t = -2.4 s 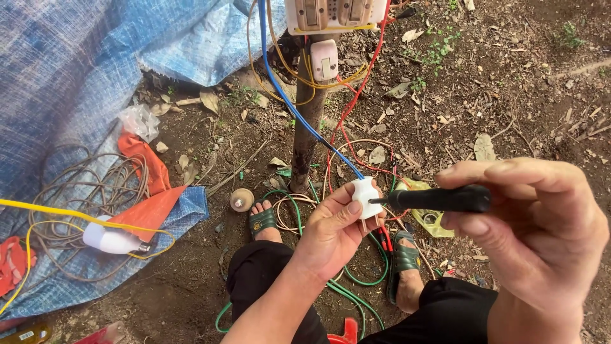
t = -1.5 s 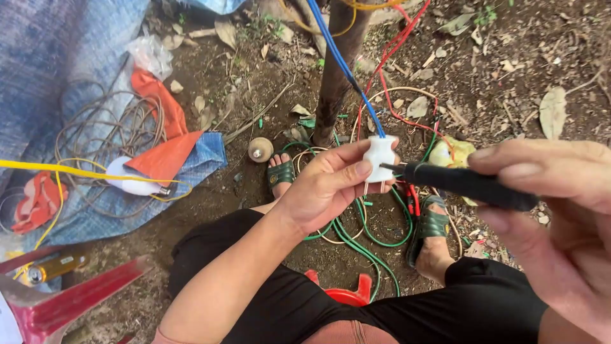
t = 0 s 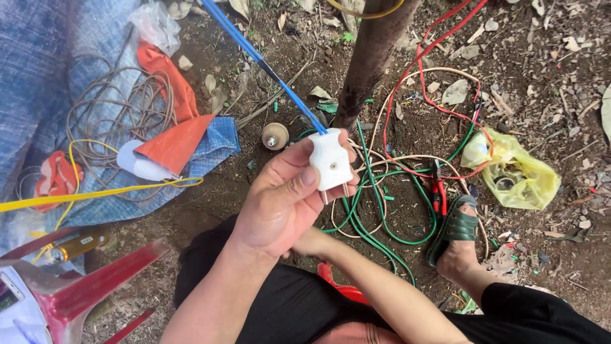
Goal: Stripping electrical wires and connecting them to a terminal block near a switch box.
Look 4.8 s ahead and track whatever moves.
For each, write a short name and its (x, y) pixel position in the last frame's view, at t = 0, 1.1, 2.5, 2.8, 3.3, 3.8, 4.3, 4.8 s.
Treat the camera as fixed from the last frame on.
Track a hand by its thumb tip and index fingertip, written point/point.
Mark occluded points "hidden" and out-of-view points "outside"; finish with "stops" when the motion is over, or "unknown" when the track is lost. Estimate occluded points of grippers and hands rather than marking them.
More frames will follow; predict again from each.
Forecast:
black-handled screwdriver: hidden outside (501, 203) outside (604, 287) (581, 261) (594, 268) (593, 263)
white plug housing: (330, 161) (446, 173) (446, 168) (451, 184) (446, 188) (446, 184) (449, 189) (445, 186)
blue electrical cable: (260, 61) (348, 27) (273, 20) outside (290, 19) (295, 25) (347, 18) (320, 11)
left hand: (316, 179)/(332, 140) (426, 195)/(456, 147) (434, 178)/(447, 143) (430, 197)/(458, 158) (430, 201)/(455, 161) (432, 200)/(453, 158) (434, 208)/(458, 165) (430, 207)/(455, 162)
right hand: (275, 276)/(277, 261) (590, 331)/(578, 333) (446, 200)/(470, 168) outside outside (590, 285)/outside (584, 294)/outside outside

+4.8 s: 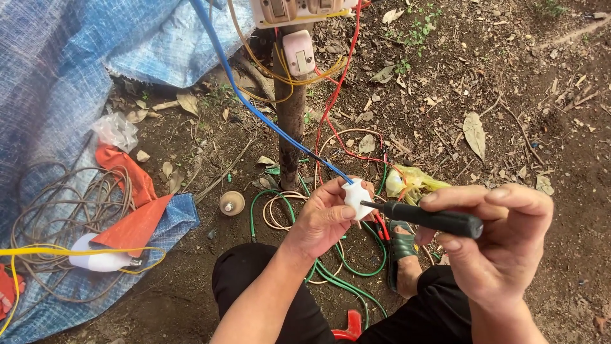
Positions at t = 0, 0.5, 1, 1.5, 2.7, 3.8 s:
black-handled screwdriver: (427, 218) (422, 216) (421, 216) (417, 207) (398, 210) hidden
white plug housing: (357, 199) (356, 195) (357, 194) (357, 193) (362, 193) (376, 188)
left hand: (351, 216)/(359, 182) (349, 210)/(357, 180) (351, 208)/(360, 179) (350, 206)/(359, 178) (353, 205)/(359, 176) (353, 198)/(361, 173)
right hand: (444, 238)/(487, 195) (443, 239)/(459, 215) (441, 240)/(483, 223) (448, 228)/(457, 222) (377, 221)/(389, 195) (384, 208)/(395, 184)

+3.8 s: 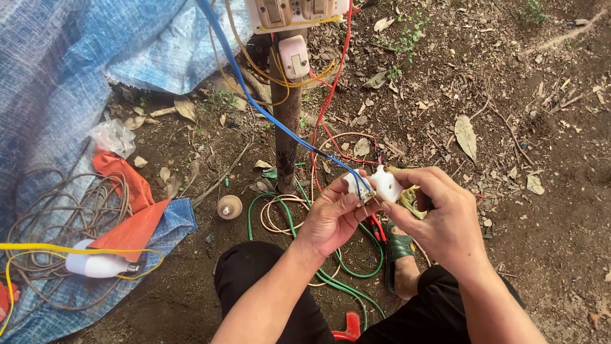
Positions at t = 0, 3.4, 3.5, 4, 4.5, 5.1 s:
black-handled screwdriver: hidden hidden hidden hidden (461, 180) (398, 220)
white plug housing: (376, 184) (405, 200) stops
blue electrical cable: (253, 103) hidden hidden (140, 105) (136, 111) (295, 99)
left hand: (354, 196)/(362, 172) (321, 238)/(318, 230) (294, 240)/(281, 231) (284, 213)/(249, 159) (309, 184)/(309, 171) (327, 208)/(329, 192)
right hand: (385, 204)/(395, 180) (432, 326)/(425, 308) (420, 301)/(423, 288) (398, 233)/(394, 217) (517, 162)/(488, 162) (409, 231)/(397, 206)

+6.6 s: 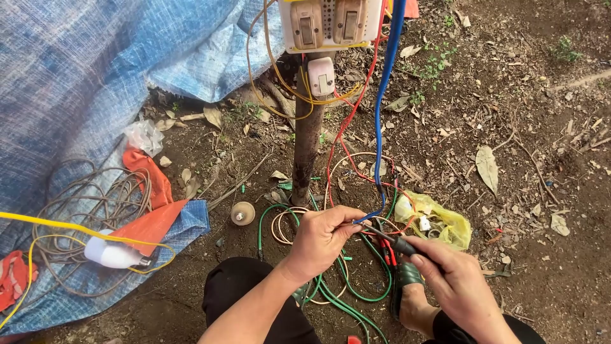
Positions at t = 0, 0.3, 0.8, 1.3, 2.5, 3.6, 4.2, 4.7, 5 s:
black-handled screwdriver: (401, 245) (403, 241) (402, 243) (407, 246) (411, 241) (412, 240) (419, 232) (410, 235) (409, 234)
blue electrical cable: (378, 110) (362, 108) (368, 109) (361, 113) (362, 126) (360, 132) (340, 126) (363, 127) (361, 125)
left hand: (358, 230)/(365, 216) (357, 228)/(364, 213) (362, 231)/(367, 216) (364, 232)/(370, 218) (365, 227)/(371, 212) (365, 229)/(370, 215) (355, 220)/(370, 199) (361, 222)/(372, 215) (361, 221)/(371, 213)
right hand: (414, 261)/(405, 240) (413, 256)/(412, 236) (409, 259)/(409, 236) (408, 260)/(414, 242) (418, 254)/(419, 233) (419, 254)/(426, 239) (426, 244)/(431, 225) (416, 249)/(419, 228) (416, 248)/(419, 227)

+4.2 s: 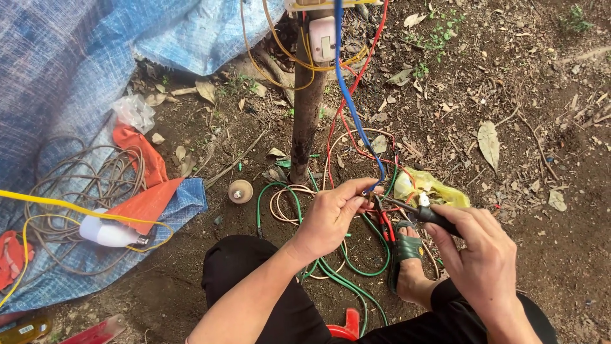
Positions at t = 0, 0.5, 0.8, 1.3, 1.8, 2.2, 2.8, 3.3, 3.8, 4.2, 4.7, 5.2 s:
black-handled screwdriver: (426, 214) (416, 216) (416, 216) (417, 218) (407, 223) (415, 218) (415, 218) (417, 217) (419, 223) (416, 223) (421, 222) (440, 212)
blue electrical cable: (347, 99) (371, 101) (369, 99) (382, 101) (385, 100) (386, 100) (393, 100) (376, 100) (378, 99) (375, 100) (384, 100) (371, 103)
left hand: (360, 202)/(376, 179) (366, 203)/(378, 196) (366, 202)/(377, 194) (370, 204)/(381, 197) (369, 206)/(380, 197) (370, 203)/(380, 193) (369, 202)/(380, 192) (368, 199)/(378, 188) (372, 204)/(385, 197) (373, 204)/(386, 197) (375, 206)/(388, 199) (382, 216)/(396, 210)
right hand: (432, 226)/(439, 207) (422, 231)/(427, 209) (422, 230)/(426, 209) (425, 232)/(427, 212) (421, 233)/(411, 240) (415, 232)/(424, 214) (417, 230)/(428, 217) (421, 229)/(423, 213) (422, 237)/(431, 221) (412, 238)/(425, 222) (415, 236)/(433, 218) (418, 221)/(420, 192)

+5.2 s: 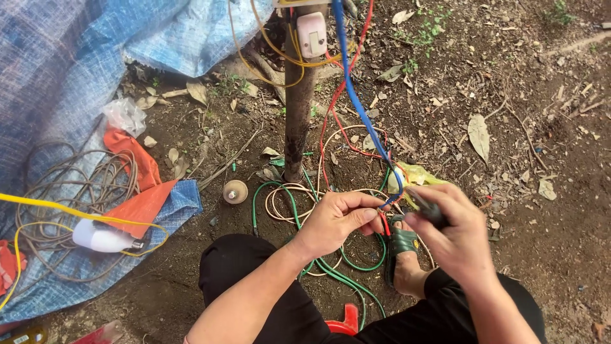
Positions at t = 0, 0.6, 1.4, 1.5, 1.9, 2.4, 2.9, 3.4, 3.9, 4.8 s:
black-handled screwdriver: (428, 209) (424, 204) (450, 199) (445, 201) (417, 208) (413, 209) (412, 215) (409, 215) (420, 212) (435, 212)
blue electrical cable: (356, 105) (345, 106) (360, 112) (360, 111) (363, 101) (363, 101) (366, 102) (369, 102) (365, 102) (389, 110)
left hand: (372, 215)/(385, 209) (383, 224)/(394, 216) (404, 231)/(412, 221) (399, 228)/(411, 217) (374, 199)/(382, 190) (369, 195)/(376, 187) (370, 197)/(377, 190) (370, 197)/(377, 191) (371, 200)/(380, 191) (391, 216)/(398, 215)
right hand: (407, 219)/(408, 191) (397, 210)/(403, 211) (420, 209)/(423, 200) (417, 213)/(419, 200) (418, 222)/(412, 197) (414, 223)/(412, 198) (409, 227)/(413, 215) (403, 229)/(415, 216) (418, 217)/(431, 205) (396, 200)/(398, 208)

